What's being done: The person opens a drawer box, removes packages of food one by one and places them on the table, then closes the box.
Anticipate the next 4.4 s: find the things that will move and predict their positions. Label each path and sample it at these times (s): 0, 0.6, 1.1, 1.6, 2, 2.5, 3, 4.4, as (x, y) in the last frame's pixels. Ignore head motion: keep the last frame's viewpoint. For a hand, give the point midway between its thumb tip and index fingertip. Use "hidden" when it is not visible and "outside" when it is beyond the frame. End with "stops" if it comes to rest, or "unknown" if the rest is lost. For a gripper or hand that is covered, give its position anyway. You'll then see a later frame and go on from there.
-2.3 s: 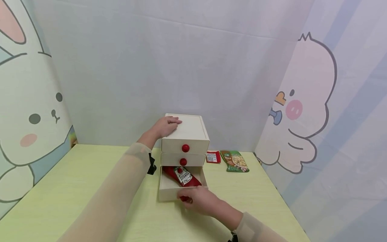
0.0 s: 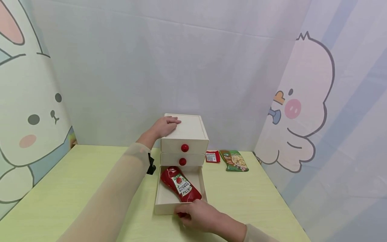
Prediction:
right hand: (177, 223) (175, 220) (176, 195) (180, 184) (182, 188) (179, 191) stops

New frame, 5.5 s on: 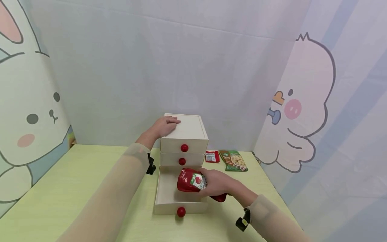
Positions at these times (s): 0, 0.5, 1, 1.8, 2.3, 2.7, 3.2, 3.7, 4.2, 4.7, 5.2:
red Heinz ketchup pouch: (201, 183) (222, 181) (229, 178) (223, 175) (225, 176) stops
right hand: (197, 188) (219, 185) (227, 179) (223, 176) (223, 178) (222, 172) (206, 174) (185, 197) (177, 220) stops

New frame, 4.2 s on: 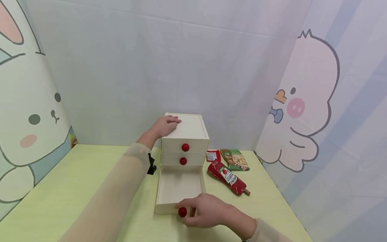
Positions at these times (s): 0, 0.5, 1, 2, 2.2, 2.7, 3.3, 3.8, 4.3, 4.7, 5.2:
white bottom drawer with red knob: (181, 196) (181, 196) (181, 197) (181, 193) (181, 191) (181, 187) (182, 185) (182, 183) (181, 181) (181, 178) (181, 176)
right hand: (178, 220) (178, 225) (177, 222) (178, 214) (178, 210) (179, 203) (179, 201) (179, 197) (178, 193) (178, 191) (177, 186)

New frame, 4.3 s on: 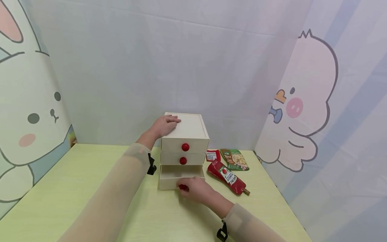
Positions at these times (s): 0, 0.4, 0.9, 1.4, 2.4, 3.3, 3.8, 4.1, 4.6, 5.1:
white bottom drawer with red knob: (181, 180) (181, 178) (181, 175) (181, 173) stops
left hand: (177, 121) (177, 121) (177, 121) (177, 121) (176, 121) (176, 120) (176, 120) (172, 115) (153, 136) (152, 182)
right hand: (178, 192) (178, 190) (177, 185) (176, 181) (176, 178) (176, 178) (176, 178) (176, 178) (196, 177) (206, 182)

